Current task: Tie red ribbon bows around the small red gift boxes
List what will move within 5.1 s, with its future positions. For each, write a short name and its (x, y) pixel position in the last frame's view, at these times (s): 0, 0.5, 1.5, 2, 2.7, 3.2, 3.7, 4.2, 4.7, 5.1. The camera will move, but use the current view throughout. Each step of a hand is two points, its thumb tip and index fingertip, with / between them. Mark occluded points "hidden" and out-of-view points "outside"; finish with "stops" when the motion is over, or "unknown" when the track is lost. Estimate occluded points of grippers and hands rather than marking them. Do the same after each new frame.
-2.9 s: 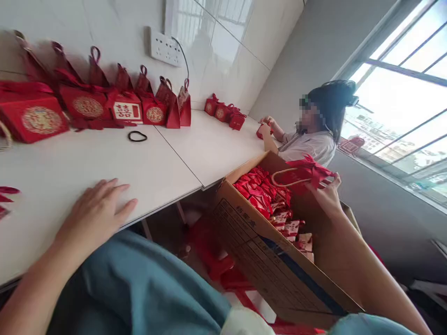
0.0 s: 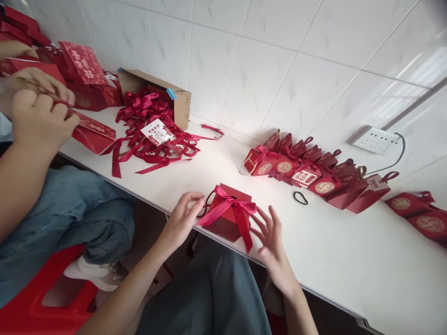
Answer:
red gift box with bow and red cord handle: (228, 213) (226, 219) (231, 223) (229, 222) (226, 222) (229, 223) (233, 226) (223, 218) (224, 221) (225, 222)
left hand: (201, 196)/(205, 199) (212, 200)/(205, 213) (212, 200)/(204, 212) (212, 200)/(205, 212) (211, 198)/(203, 212) (212, 198)/(204, 213) (212, 200)/(206, 214) (208, 198)/(200, 213) (221, 212)/(214, 212) (215, 199)/(208, 209)
right hand: (260, 242)/(270, 203) (225, 241)/(251, 194) (231, 232)/(244, 199) unknown

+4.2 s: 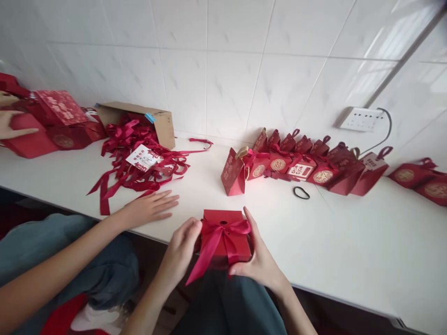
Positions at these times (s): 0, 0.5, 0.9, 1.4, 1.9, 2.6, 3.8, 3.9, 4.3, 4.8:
red gift box with bow and red cord handle: (225, 238) (229, 244) (229, 245) (230, 240) (244, 253) (257, 261) (274, 268) (275, 268) (288, 239) (296, 237)
left hand: (203, 222)/(197, 240) (218, 236)/(213, 236) (210, 222)/(205, 233) (220, 244)/(219, 246) (248, 289)/(256, 296) (260, 301)/(275, 314) (274, 307)/(297, 325) (276, 312)/(297, 327) (233, 218)/(233, 220) (240, 229)/(245, 229)
right hand: (234, 278)/(248, 210) (246, 219)/(251, 235) (257, 226)/(254, 234) (231, 269)/(258, 212) (243, 286)/(286, 225) (253, 292)/(302, 233) (268, 300)/(327, 247) (268, 300)/(329, 249) (322, 257)/(308, 222) (336, 241)/(290, 228)

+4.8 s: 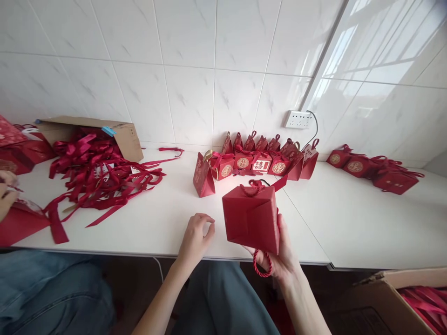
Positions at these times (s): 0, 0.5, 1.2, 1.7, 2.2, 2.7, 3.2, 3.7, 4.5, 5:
red gift box with bow and red cord handle: (251, 219) (229, 230) (264, 242) (266, 246) (244, 248) (249, 251) (261, 254) (273, 255) (270, 253) (287, 253)
left hand: (210, 224)/(214, 223) (198, 217)/(201, 212) (262, 264)/(280, 271) (265, 278)/(275, 280) (240, 280)/(253, 281) (246, 283)/(256, 283) (262, 288)/(274, 290) (274, 283)/(291, 294) (275, 286)/(287, 292) (292, 288)/(304, 292)
right hand: (277, 214)/(248, 213) (232, 252)/(246, 213) (261, 268)/(292, 224) (264, 273)/(295, 228) (246, 277)/(272, 227) (249, 279)/(278, 231) (261, 282)/(294, 232) (275, 285)/(309, 234) (272, 286)/(306, 233) (284, 282)/(324, 236)

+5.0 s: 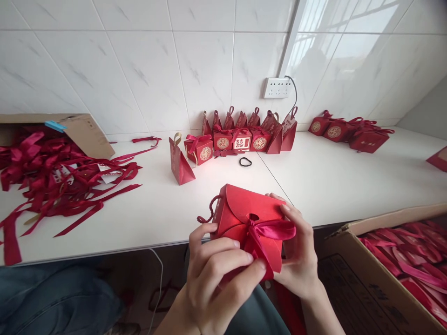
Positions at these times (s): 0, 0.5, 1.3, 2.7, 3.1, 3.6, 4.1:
red gift box with bow and red cord handle: (249, 229) (279, 225) (366, 231) (368, 248) (352, 267) (350, 275) (393, 239)
left hand: (250, 262)/(261, 263) (282, 255)/(294, 259) (368, 255)/(389, 264) (366, 270)/(396, 291) (351, 301)/(373, 324) outside (328, 264)/(350, 267)
right hand: (251, 254)/(284, 206) (278, 251)/(321, 207) (346, 257)/(420, 226) (357, 269)/outside (339, 287)/(438, 251) (331, 300)/outside outside/(419, 236)

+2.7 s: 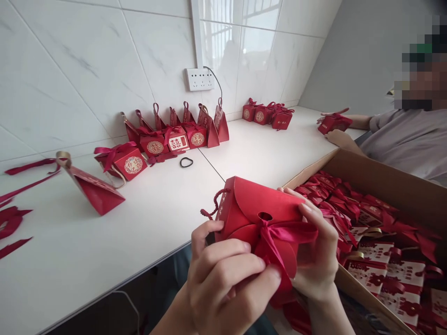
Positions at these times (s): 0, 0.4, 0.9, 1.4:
red gift box with bow and red cord handle: (260, 234) (238, 270) (230, 287) (288, 208)
left hand: (257, 260)/(273, 273) (233, 316)/(248, 332) outside (228, 271)/(241, 267)
right hand: (261, 254)/(302, 206) (241, 288)/(284, 231) (237, 305)/(285, 248) (317, 216)/(302, 198)

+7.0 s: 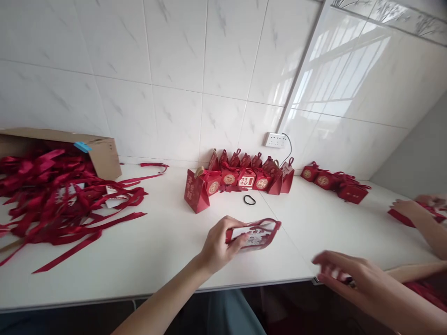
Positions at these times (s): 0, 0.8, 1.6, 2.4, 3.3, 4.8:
red triangular gift box with gold loop: (196, 192) (196, 192) (196, 192) (196, 192) (197, 196) (383, 211)
red and white gift box with couple picture: (253, 235) (295, 235) (302, 233) (302, 235) (290, 238) hidden
left hand: (243, 238)/(239, 230) (293, 221)/(285, 218) (299, 217)/(314, 210) (300, 216)/(311, 210) (202, 195)/(198, 191) (271, 253)/(280, 227)
right hand: (330, 272)/(330, 267) (303, 208)/(304, 205) (306, 218)/(305, 217) (306, 219)/(303, 219) (300, 229)/(301, 213) (340, 213)/(351, 211)

